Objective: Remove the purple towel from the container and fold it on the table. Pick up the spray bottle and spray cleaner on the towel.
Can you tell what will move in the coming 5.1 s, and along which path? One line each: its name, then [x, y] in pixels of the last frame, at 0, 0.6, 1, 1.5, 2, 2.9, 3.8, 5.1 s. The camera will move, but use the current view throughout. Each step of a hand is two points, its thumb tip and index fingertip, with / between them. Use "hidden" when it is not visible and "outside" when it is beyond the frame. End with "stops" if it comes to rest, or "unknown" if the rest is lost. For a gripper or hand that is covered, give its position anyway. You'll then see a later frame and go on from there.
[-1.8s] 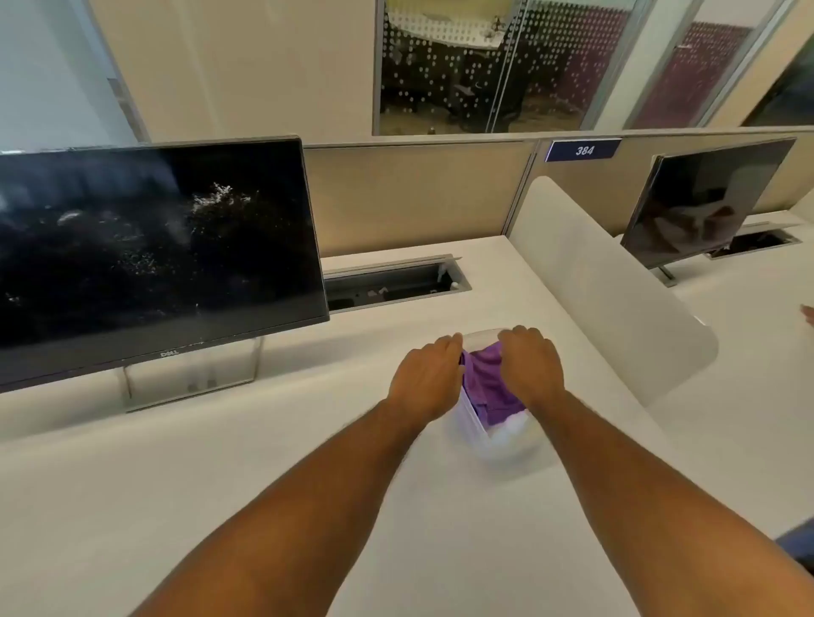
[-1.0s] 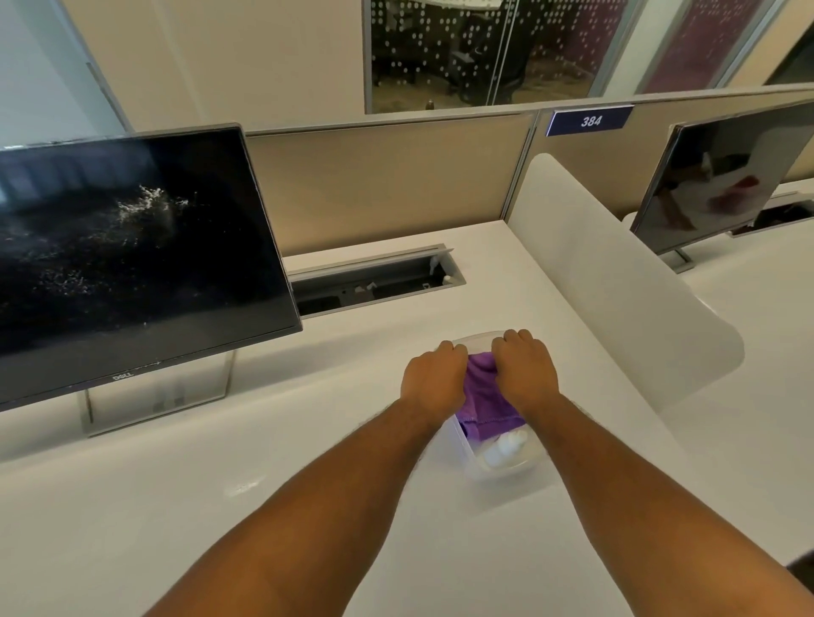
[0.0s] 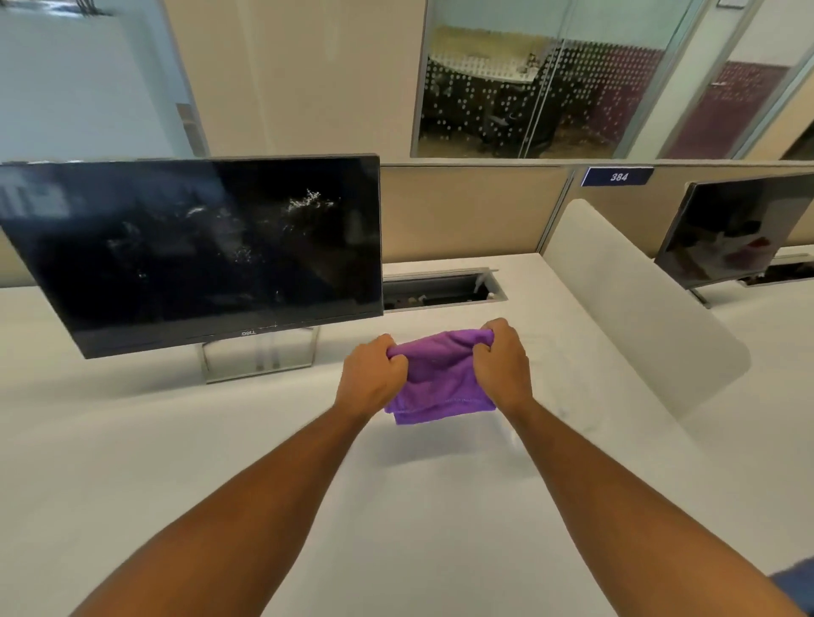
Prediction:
purple towel: [440, 377] [372, 464] stops
small white spray bottle: [543, 427] [543, 427] [543, 427] [557, 418] [530, 385] [409, 418] [437, 436] [467, 441]
left hand: [395, 352]/[398, 358] [328, 445]/[328, 420] [364, 482]/[351, 438] [366, 480]/[352, 436] [367, 480]/[351, 435] [359, 488]/[344, 442] [361, 488]/[334, 431] [361, 487]/[334, 429]
right hand: [478, 339]/[477, 336] [422, 435]/[420, 411] [410, 458]/[425, 434] [555, 413]/[582, 408] [540, 370]/[549, 362] [396, 426]/[409, 391] [420, 443]/[430, 413] [446, 447]/[464, 420]

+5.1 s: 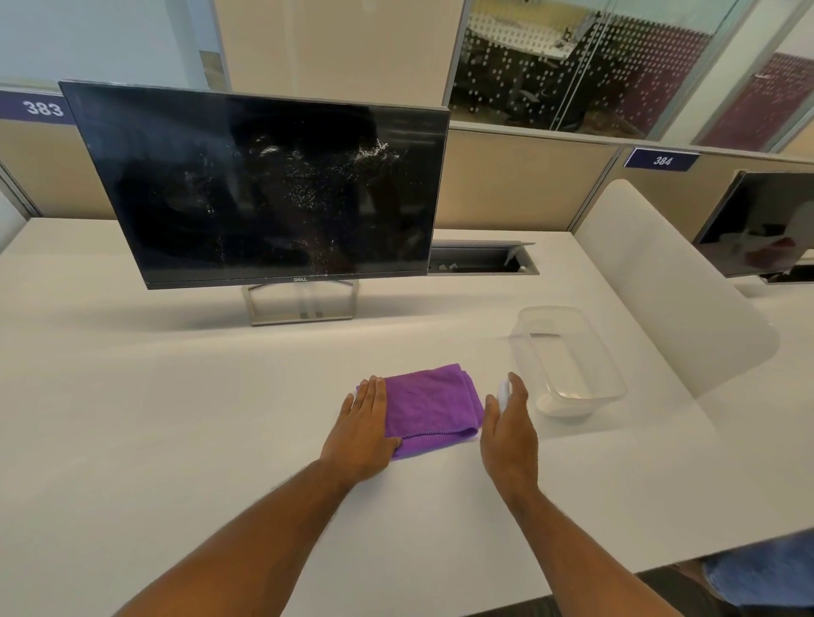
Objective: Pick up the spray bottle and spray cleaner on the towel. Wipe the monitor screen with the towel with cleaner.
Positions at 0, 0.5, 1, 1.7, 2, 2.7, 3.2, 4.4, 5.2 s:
purple towel: [424, 410] [424, 410] [424, 410] [417, 423] [408, 413] [313, 376] [281, 357] [147, 109] [179, 139]
small white spray bottle: [505, 397] [532, 414] [531, 415] [530, 416] [530, 416] [530, 416] hidden hidden hidden
left hand: [404, 429]/[379, 376] [400, 417]/[379, 374] [387, 402]/[374, 368] [370, 407]/[374, 377] [361, 394]/[365, 394] [269, 346]/[283, 343] [230, 335]/[244, 336] [19, 12]/[87, 109] outside/[98, 64]
right hand: [488, 399]/[505, 376] [542, 394]/[545, 394] [525, 381]/[538, 367] [453, 423]/[461, 415] [435, 400]/[432, 398] [345, 365]/[326, 361] [301, 342]/[294, 334] [126, 153]/[121, 91] [208, 177]/[172, 113]

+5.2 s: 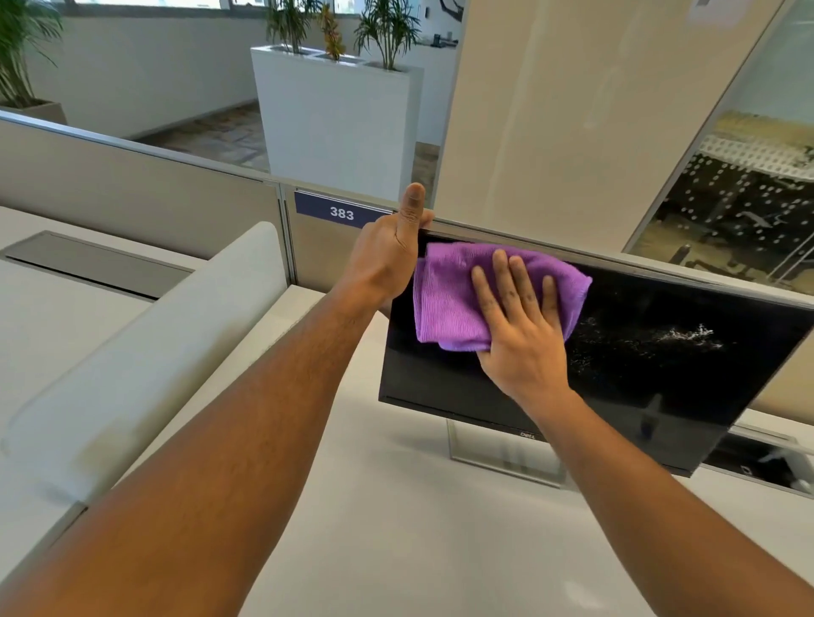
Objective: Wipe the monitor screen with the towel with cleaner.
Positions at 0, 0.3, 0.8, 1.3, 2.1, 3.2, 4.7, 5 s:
purple towel: [490, 295] [435, 311] [512, 343] [414, 366] [416, 360] [423, 397] [495, 438] [488, 435]
left hand: [415, 184]/[441, 218] [416, 187]/[439, 217] [430, 207]/[438, 227] [426, 208]/[437, 227] [425, 207]/[434, 227] [426, 211]/[434, 236] [425, 213]/[432, 239] [430, 222]/[433, 242]
right hand: [485, 320]/[485, 265] [407, 333]/[404, 282] [503, 360]/[514, 315] [400, 383]/[398, 329] [399, 369]/[396, 349] [427, 402]/[421, 379] [506, 461]/[500, 430] [485, 460]/[482, 425]

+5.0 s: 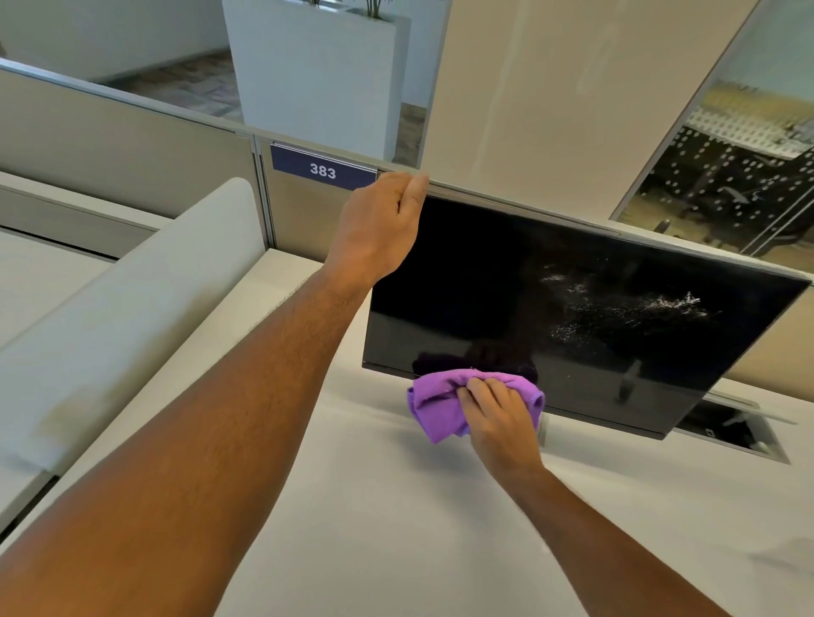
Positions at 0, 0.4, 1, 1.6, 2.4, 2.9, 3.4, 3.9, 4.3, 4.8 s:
purple towel: [471, 401] [438, 357] [440, 385] [444, 396] [465, 386] [631, 244] [534, 294] [688, 265] [463, 267] [606, 240]
left hand: [418, 176]/[421, 200] [415, 190]/[421, 179] [429, 198]/[427, 177] [433, 189]/[432, 187] [432, 195]/[430, 176] [432, 195]/[432, 178] [433, 196]/[430, 176] [433, 197]/[430, 177] [428, 188]/[429, 185] [437, 179]/[429, 178]
right hand: [467, 425]/[466, 391] [442, 363]/[441, 345] [443, 398]/[441, 370] [439, 421]/[438, 384] [455, 409]/[464, 371] [607, 258]/[655, 232] [543, 315]/[554, 278] [651, 283]/[696, 270] [458, 282]/[461, 248] [574, 267]/[626, 240]

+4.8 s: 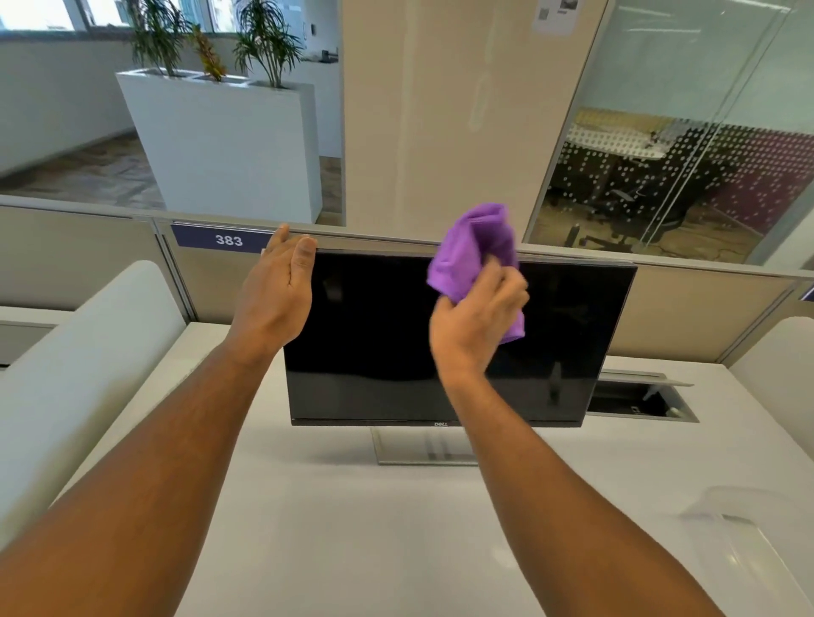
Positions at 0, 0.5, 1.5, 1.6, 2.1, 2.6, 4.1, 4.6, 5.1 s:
purple towel: [476, 265] [432, 299] [612, 274] [597, 292] [588, 318] [487, 330] [541, 338] [528, 374] [437, 380]
left hand: [308, 241]/[312, 237] [310, 240]/[319, 242] [303, 267]/[317, 241] [301, 270]/[316, 242] stops
right hand: [457, 292]/[491, 262] [438, 311]/[431, 291] [601, 297]/[624, 271] [589, 325]/[609, 291] [585, 341]/[599, 319] [490, 357]/[493, 324] [533, 341]/[545, 330] [532, 389]/[531, 367] [434, 395]/[432, 361]

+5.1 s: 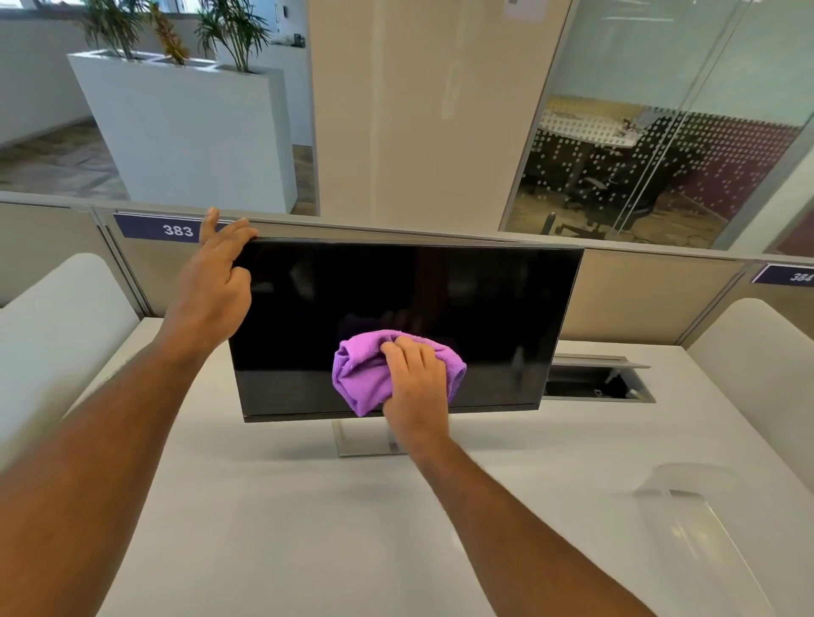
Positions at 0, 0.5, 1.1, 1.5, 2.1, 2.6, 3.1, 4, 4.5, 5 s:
purple towel: [390, 370] [486, 341] [549, 284] [516, 419] [535, 323] [469, 389] [480, 396] [483, 387] [364, 403] [403, 366]
right hand: [389, 385]/[385, 351] [475, 351]/[487, 331] [543, 296]/[562, 269] [501, 427]/[518, 404] [532, 350]/[550, 316] [462, 414]/[470, 393] [482, 415]/[482, 404] [482, 404]/[493, 387] [359, 418]/[355, 390] [400, 384]/[405, 364]

